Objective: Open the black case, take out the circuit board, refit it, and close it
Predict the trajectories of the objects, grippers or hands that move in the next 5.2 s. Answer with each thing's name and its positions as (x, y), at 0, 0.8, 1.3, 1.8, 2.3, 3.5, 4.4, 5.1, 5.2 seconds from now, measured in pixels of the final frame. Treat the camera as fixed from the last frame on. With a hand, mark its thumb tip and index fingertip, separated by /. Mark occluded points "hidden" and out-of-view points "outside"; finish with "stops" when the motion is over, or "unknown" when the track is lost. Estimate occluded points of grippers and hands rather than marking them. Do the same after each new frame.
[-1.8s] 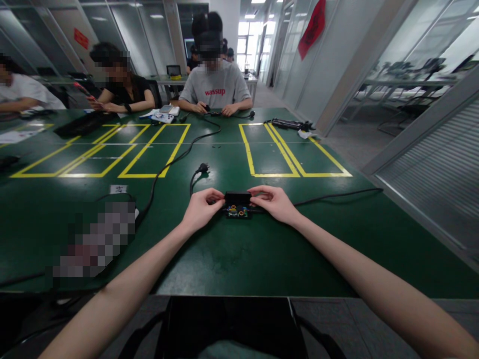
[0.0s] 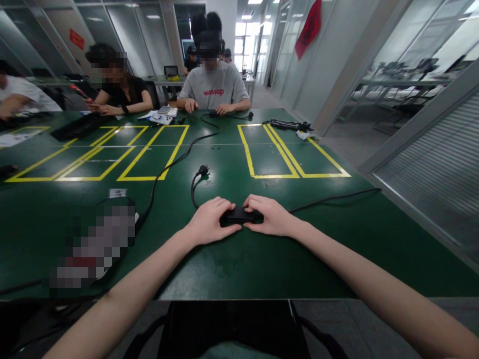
black plastic case lid: (239, 213) (239, 212) (242, 214) (242, 216) (244, 213) (322, 155) (313, 172) (322, 171) (322, 171)
black plastic case base: (239, 220) (239, 217) (242, 221) (241, 223) (243, 219) (319, 160) (312, 177) (310, 182) (310, 182)
left hand: (238, 223)/(234, 214) (232, 221)/(235, 213) (233, 223)/(234, 221) (236, 225)/(239, 216) (241, 223)/(241, 211) (239, 207)/(246, 194) (240, 211)/(246, 203) stops
right hand: (246, 224)/(249, 218) (242, 221)/(239, 212) (240, 224)/(246, 219) (239, 227)/(248, 219) (241, 226)/(246, 214) (324, 150)/(315, 164) (303, 176)/(314, 175) (316, 170)/(336, 160) (316, 170)/(336, 160)

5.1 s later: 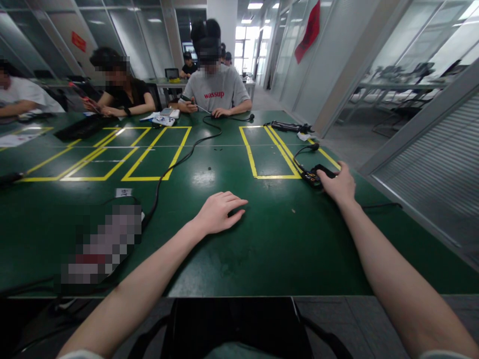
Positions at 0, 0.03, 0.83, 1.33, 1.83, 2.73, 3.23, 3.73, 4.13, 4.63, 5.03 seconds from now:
black plastic case lid: (323, 172) (323, 172) hidden hidden hidden (248, 195) stops
black plastic case base: (311, 182) (311, 183) (304, 178) (246, 220) (252, 227) (252, 227) (252, 227) (252, 227) (252, 227) (252, 227) (251, 222)
circuit board with attached power cord: (311, 178) (311, 179) (314, 176) (256, 214) (254, 213) (250, 212) (246, 206) (247, 207) (246, 216) stops
left hand: (243, 211)/(247, 205) (243, 211)/(247, 205) (243, 212)/(246, 209) (251, 227)/(249, 212) (247, 229)/(250, 208) (238, 213)/(241, 211) (235, 206)/(236, 206) (236, 205)/(235, 207) (232, 214)/(232, 217) stops
right hand: (317, 171)/(337, 161) (317, 171)/(337, 161) (305, 177)/(313, 179) (250, 221)/(248, 215) (249, 223)/(246, 214) (250, 221)/(246, 205) (249, 213)/(244, 203) (257, 204)/(259, 209) (256, 213)/(259, 219) stops

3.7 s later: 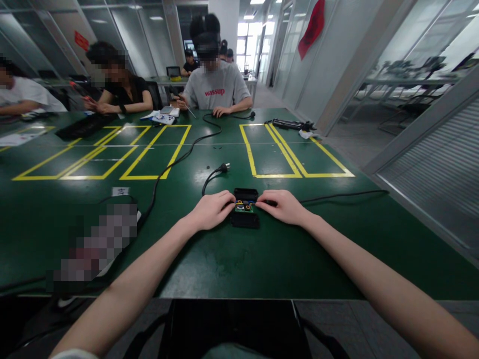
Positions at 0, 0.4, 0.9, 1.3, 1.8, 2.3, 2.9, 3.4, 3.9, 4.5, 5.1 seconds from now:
circuit board with attached power cord: (245, 206) (244, 216) (245, 218) (244, 217) (244, 212) stops
left hand: (234, 204)/(234, 207) (230, 213)/(230, 216) (230, 217)/(231, 220) (230, 216)/(231, 218) (226, 212)/(231, 212) (227, 213)/(227, 216) (229, 205)/(234, 206) (238, 218)/(238, 185) (238, 217)/(239, 182) (238, 217)/(239, 188) (238, 217)/(243, 187)
right hand: (256, 204)/(258, 208) (254, 213)/(258, 219) (255, 215)/(259, 221) (254, 216)/(257, 220) (254, 222)/(257, 212) (256, 218)/(261, 220) (261, 207)/(254, 206) (254, 199)/(253, 193) stops

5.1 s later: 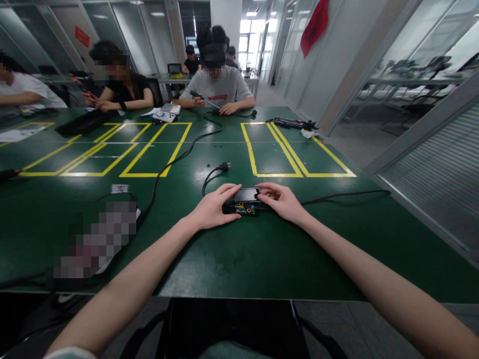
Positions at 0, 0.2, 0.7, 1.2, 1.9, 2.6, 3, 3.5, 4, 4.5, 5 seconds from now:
black plastic case lid: (247, 194) (247, 196) (247, 196) (246, 199) (247, 203) (247, 205) (249, 205) (250, 206) (252, 204) (249, 199) (245, 199)
left hand: (238, 216)/(244, 186) (237, 216)/(244, 185) (237, 216)/(244, 188) (239, 216)/(241, 195) (240, 210)/(240, 205) (242, 212)/(244, 203) (245, 213)/(246, 203) (246, 213)/(248, 204) (243, 211)/(250, 198) (248, 208)/(248, 187) (245, 206)/(246, 192)
right hand: (256, 196)/(254, 191) (257, 197)/(253, 191) (257, 197)/(254, 191) (257, 196)/(255, 199) (253, 216)/(249, 202) (251, 213)/(245, 206) (249, 214)/(245, 204) (248, 214)/(252, 207) (255, 204)/(252, 210) (252, 205)/(250, 202) (253, 200)/(247, 200)

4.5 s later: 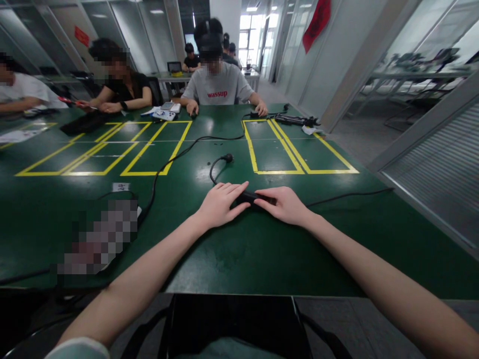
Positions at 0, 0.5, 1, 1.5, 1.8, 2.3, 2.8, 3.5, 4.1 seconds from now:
black plastic case lid: (250, 196) (246, 197) (253, 200) (250, 199) (255, 204) (269, 179) (329, 147) (313, 168) (321, 166)
black plastic case base: (250, 202) (246, 204) (253, 207) (250, 205) (255, 209) (268, 184) (327, 152) (311, 172) (310, 175)
left hand: (248, 205)/(249, 185) (245, 204)/(246, 189) (242, 205)/(251, 193) (248, 207)/(247, 195) (251, 211)/(248, 201) (239, 197)/(245, 178) (232, 196)/(232, 190) (230, 198)/(232, 195) (230, 198)/(231, 195)
right hand: (253, 202)/(250, 199) (254, 198)/(247, 197) (255, 193)/(263, 210) (253, 207)/(248, 200) (254, 211)/(251, 203) (269, 181)/(277, 183) (325, 151)/(332, 157) (311, 174)/(316, 171) (330, 162)/(325, 161)

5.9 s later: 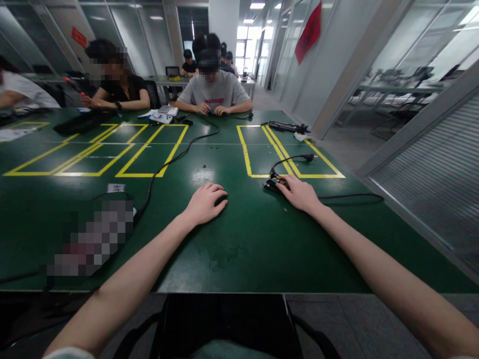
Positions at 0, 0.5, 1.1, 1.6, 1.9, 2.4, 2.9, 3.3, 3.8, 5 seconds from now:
black plastic case base: (271, 187) (234, 230) (237, 225) (237, 225) (237, 225) (237, 225) (236, 222) (236, 217) stops
circuit board with attached power cord: (278, 181) (234, 216) (237, 211) (235, 211) (234, 209) (235, 207) (235, 217) (236, 212) stops
left hand: (227, 201)/(228, 198) (241, 228)/(233, 213) (235, 230)/(234, 204) (235, 232)/(236, 202) (235, 219)/(233, 203) (222, 207)/(220, 206) (222, 219)/(222, 219) (220, 214)/(223, 213) (220, 212)/(218, 214) (225, 210)/(225, 212)
right hand: (277, 184)/(278, 179) (233, 227)/(226, 215) (247, 214)/(255, 217) (243, 209)/(249, 213) (243, 208)/(249, 212) (245, 206)/(250, 210) (244, 216)/(251, 218) (250, 210)/(251, 212) (249, 211)/(249, 214) (250, 209)/(252, 213)

